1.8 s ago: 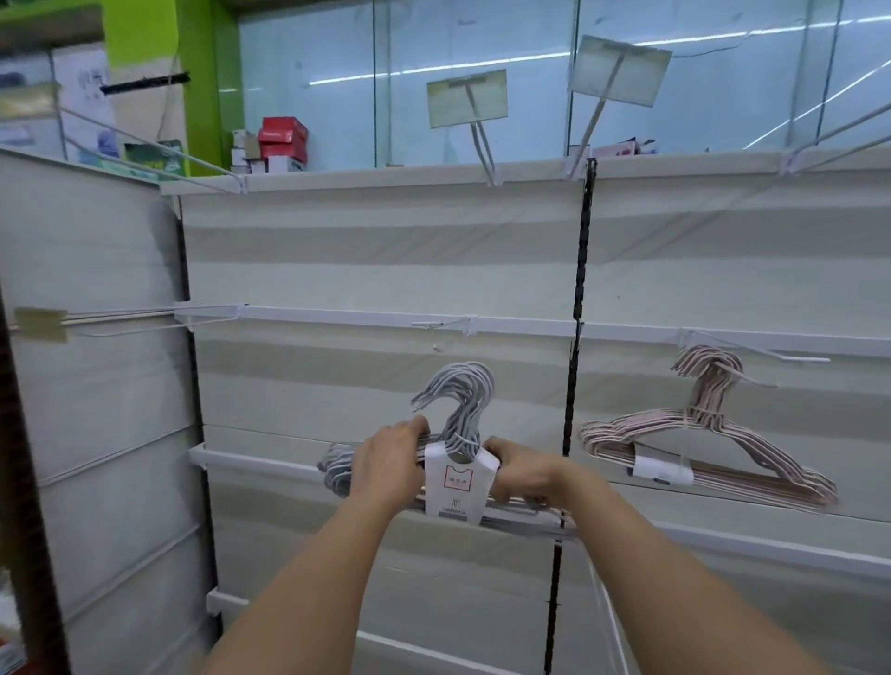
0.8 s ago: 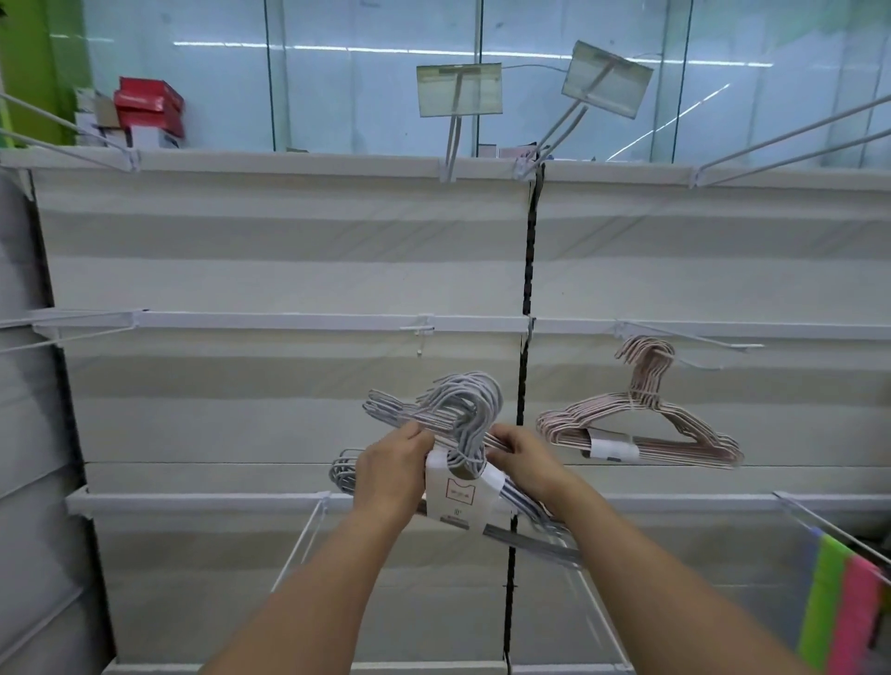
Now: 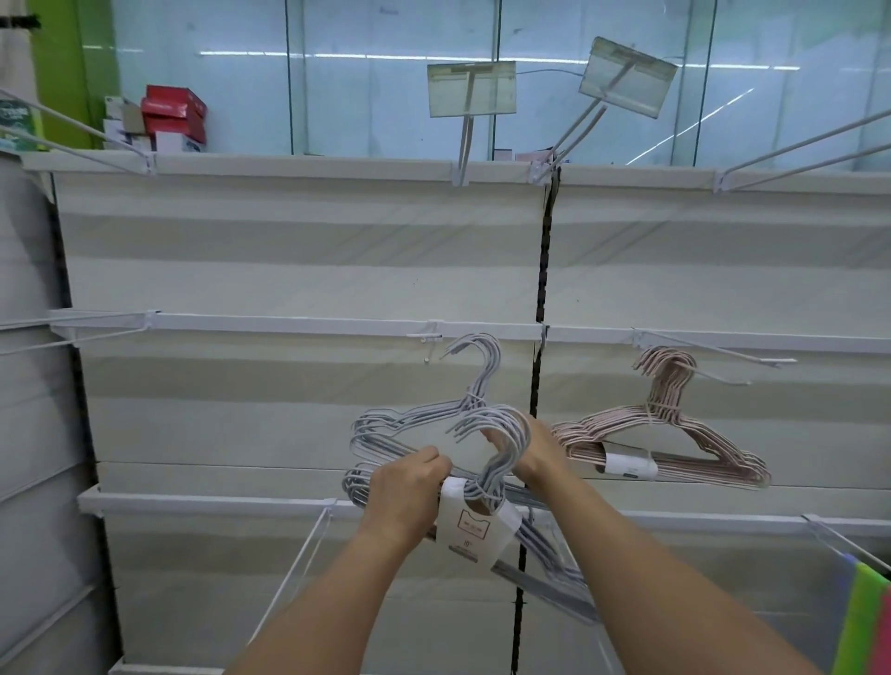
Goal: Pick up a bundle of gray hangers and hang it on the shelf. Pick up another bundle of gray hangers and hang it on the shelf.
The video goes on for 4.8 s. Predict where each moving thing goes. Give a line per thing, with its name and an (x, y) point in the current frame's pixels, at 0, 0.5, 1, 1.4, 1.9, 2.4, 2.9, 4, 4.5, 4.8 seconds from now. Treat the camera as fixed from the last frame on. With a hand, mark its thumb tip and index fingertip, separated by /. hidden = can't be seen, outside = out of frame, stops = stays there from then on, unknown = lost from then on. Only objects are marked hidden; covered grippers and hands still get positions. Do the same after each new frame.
gray hanger bundle: (471, 512) (444, 499) (461, 461) (444, 446) (426, 450) (433, 437) (439, 428) (417, 433) hidden hidden
left hand: (426, 529)/(432, 502) (405, 517)/(407, 491) (420, 427)/(430, 428) (416, 433)/(425, 410) (411, 421)/(400, 405) (424, 411)/(409, 413) (426, 405)/(411, 408) (507, 559)/(494, 523) outside outside
right hand: (483, 426)/(480, 434) (437, 434)/(440, 442) (468, 399)/(475, 418) (456, 380)/(464, 401) (421, 397)/(442, 393) (442, 417)/(454, 403) (445, 410)/(461, 399) (633, 629)/(662, 622) outside unknown

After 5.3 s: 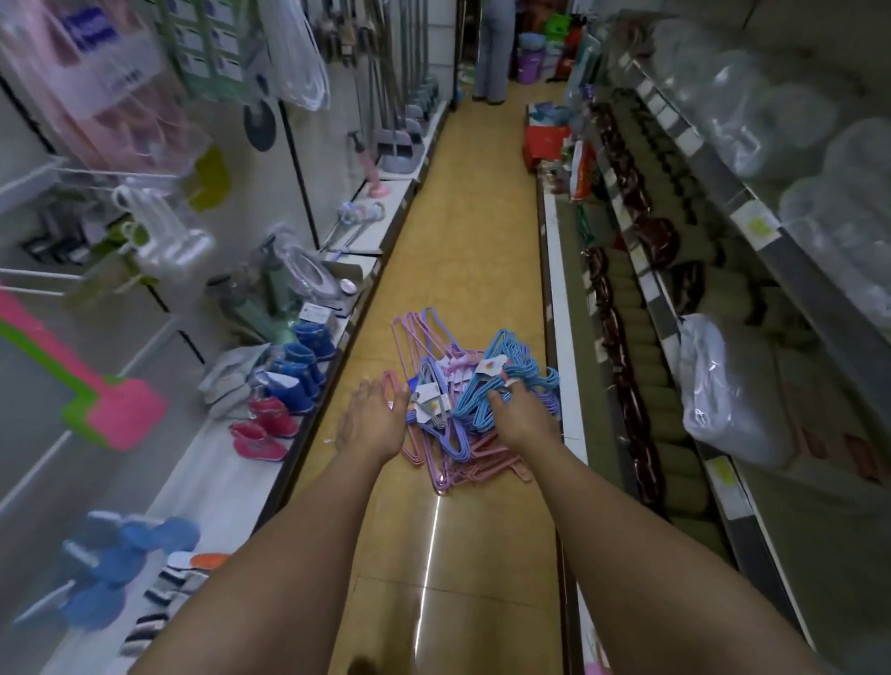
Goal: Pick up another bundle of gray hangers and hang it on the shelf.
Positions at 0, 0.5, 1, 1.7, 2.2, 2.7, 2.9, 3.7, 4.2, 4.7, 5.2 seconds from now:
gray hanger bundle: (429, 401) (429, 401) (429, 401) (427, 395) (424, 397) (415, 382) (419, 356) (341, 229) (186, 258) outside outside
left hand: (404, 384)/(375, 376) (402, 313)/(381, 313) (415, 358)/(405, 365) (422, 400)/(416, 398) (420, 401)/(416, 406) (405, 379)/(401, 375) (407, 346)/(406, 339) (315, 196)/(315, 193) (154, 217)/(142, 198) outside outside
right hand: (491, 388)/(512, 381) (467, 310)/(485, 313) (452, 341)/(463, 343) (439, 395)/(441, 395) (430, 396)/(435, 392) (433, 372)/(436, 356) (427, 339)/(429, 324) (343, 185)/(348, 187) (191, 181)/(192, 187) outside outside

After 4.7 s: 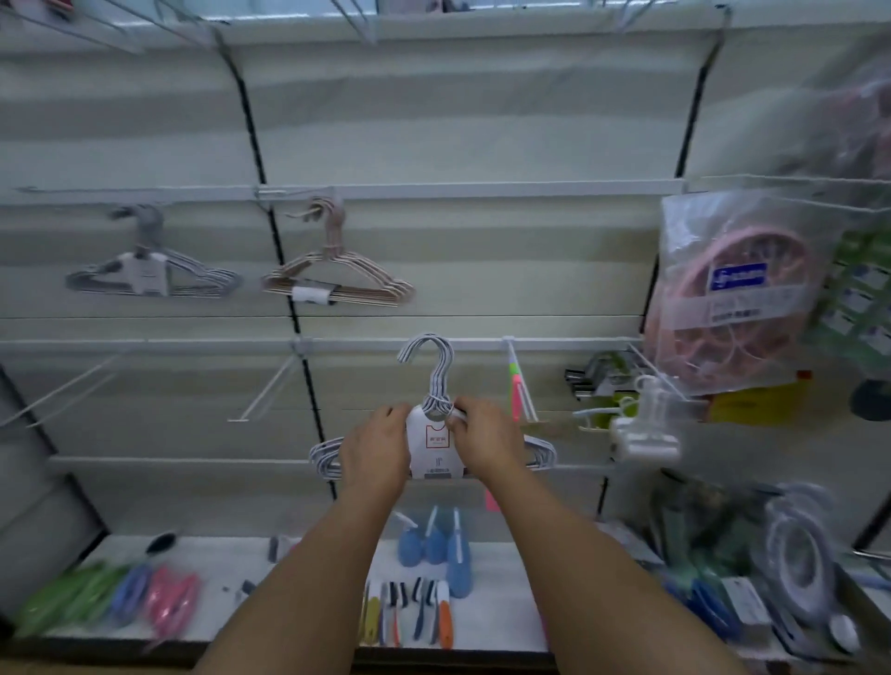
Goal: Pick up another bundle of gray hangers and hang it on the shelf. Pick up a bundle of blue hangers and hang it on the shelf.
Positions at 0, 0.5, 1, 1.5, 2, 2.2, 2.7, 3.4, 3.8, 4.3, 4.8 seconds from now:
gray hanger bundle: (434, 443) (301, 415) (203, 365) (186, 307) (183, 281) (181, 283) (206, 290) (228, 290) (225, 282) (225, 282) hidden
left hand: (401, 430)/(410, 409) (222, 390)/(234, 381) (88, 344)/(113, 328) (79, 282)/(103, 262) (79, 254)/(98, 232) (77, 254)/(93, 236) (116, 257)/(127, 248) (136, 281)/(124, 253) (147, 311)/(148, 291) (241, 403)/(259, 386) (350, 671)/(387, 635)
right hand: (452, 410)/(453, 415) (282, 378)/(284, 386) (155, 324)/(164, 334) (147, 269)/(146, 282) (142, 246)/(147, 249) (138, 253)/(140, 255) (153, 257)/(160, 257) (174, 272)/(192, 260) (202, 309)/(227, 301) (295, 456)/(325, 465) outside

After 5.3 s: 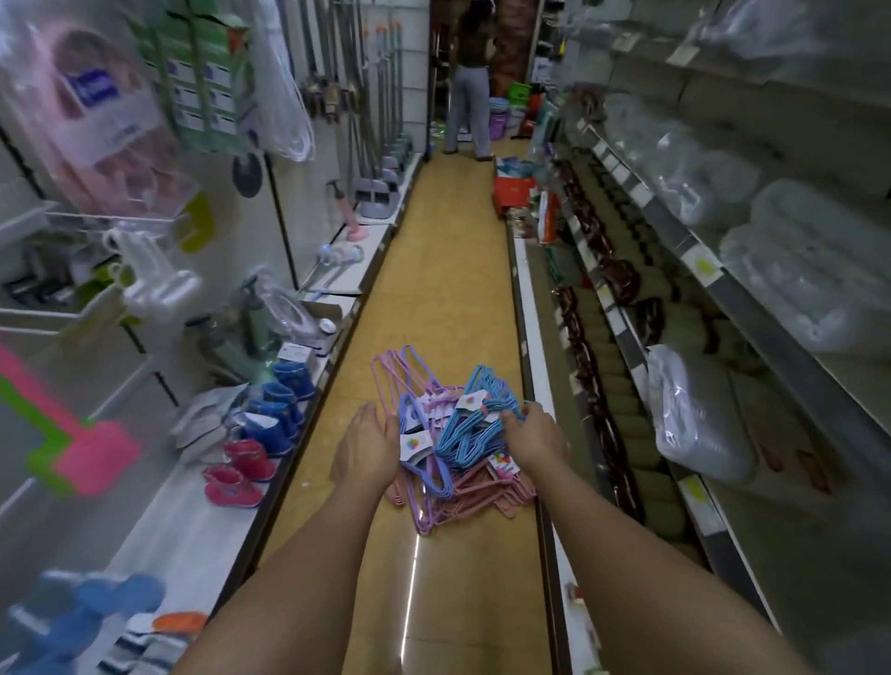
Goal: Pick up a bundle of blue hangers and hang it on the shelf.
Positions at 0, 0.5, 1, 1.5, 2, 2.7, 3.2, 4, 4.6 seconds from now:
blue hanger bundle: (473, 412) (473, 412) (473, 412) (473, 412) (471, 402) (471, 394) (464, 353) (378, 250) (279, 263)
left hand: (390, 410)/(370, 401) (419, 363)/(403, 368) (449, 337)/(433, 342) (449, 389)/(438, 395) (459, 416)/(448, 417) (450, 416)/(449, 420) (444, 369)/(440, 361) (344, 249)/(344, 237) (226, 270)/(221, 264)
right hand: (505, 406)/(524, 408) (491, 371)/(502, 378) (504, 343)/(513, 352) (481, 387)/(491, 392) (474, 413)/(479, 424) (464, 406)/(471, 408) (476, 358)/(487, 360) (405, 229)/(396, 227) (293, 234)/(286, 234)

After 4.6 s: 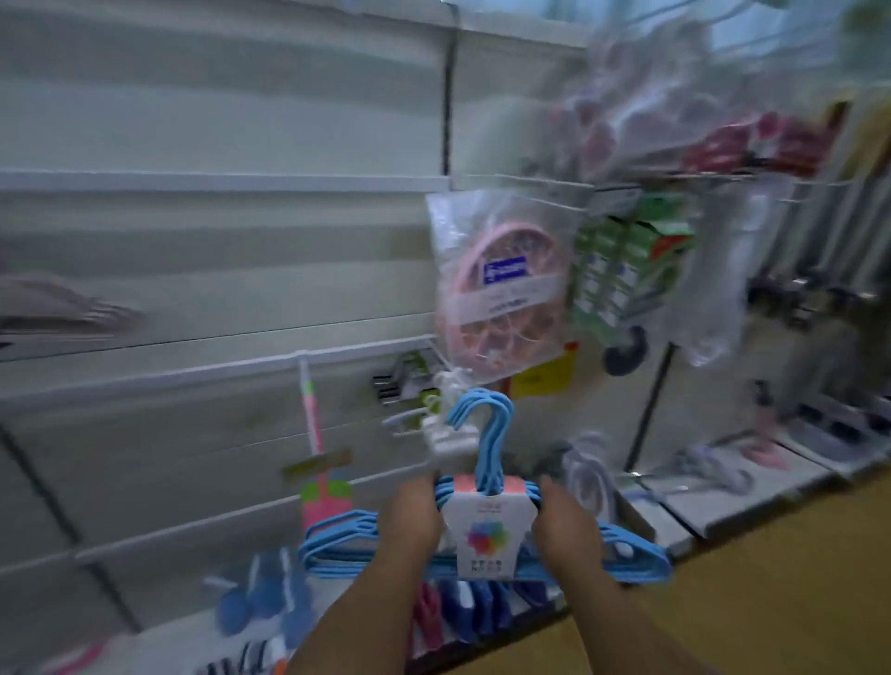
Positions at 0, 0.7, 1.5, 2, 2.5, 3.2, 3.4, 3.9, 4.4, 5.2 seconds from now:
blue hanger bundle: (487, 529) (49, 636) outside outside outside outside outside outside outside outside
left hand: (434, 495)/(443, 482) outside outside outside unknown
right hand: (539, 502)/(535, 494) (182, 537)/(171, 528) outside outside outside outside outside outside outside outside

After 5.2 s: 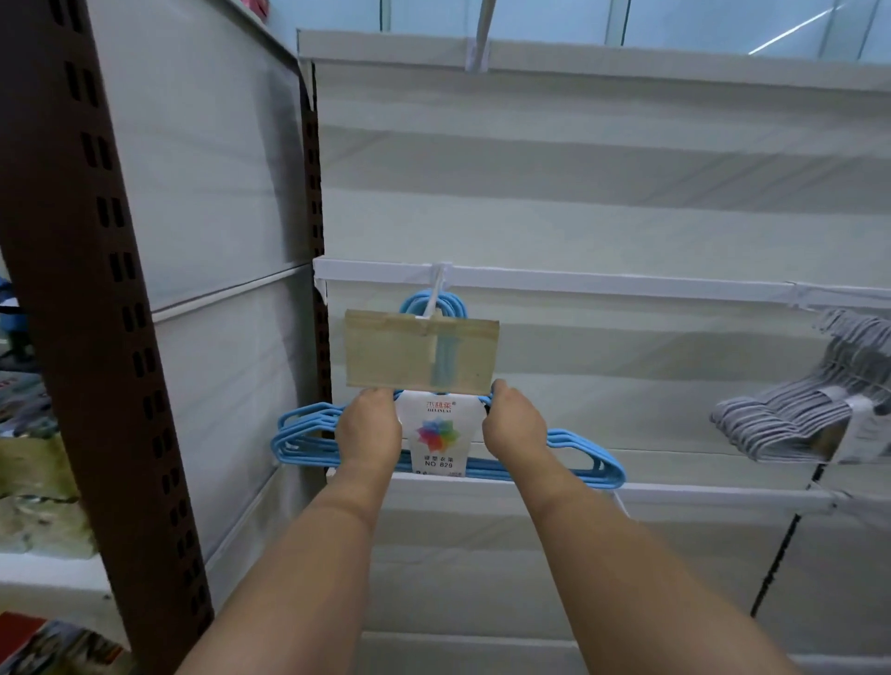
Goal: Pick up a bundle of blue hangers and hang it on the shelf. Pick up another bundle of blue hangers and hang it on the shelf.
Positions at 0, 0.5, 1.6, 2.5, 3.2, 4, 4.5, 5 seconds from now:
left hand: (380, 403)/(388, 406) (401, 467)/(361, 411) outside unknown
right hand: (498, 408)/(494, 395) (572, 447)/(568, 416) unknown

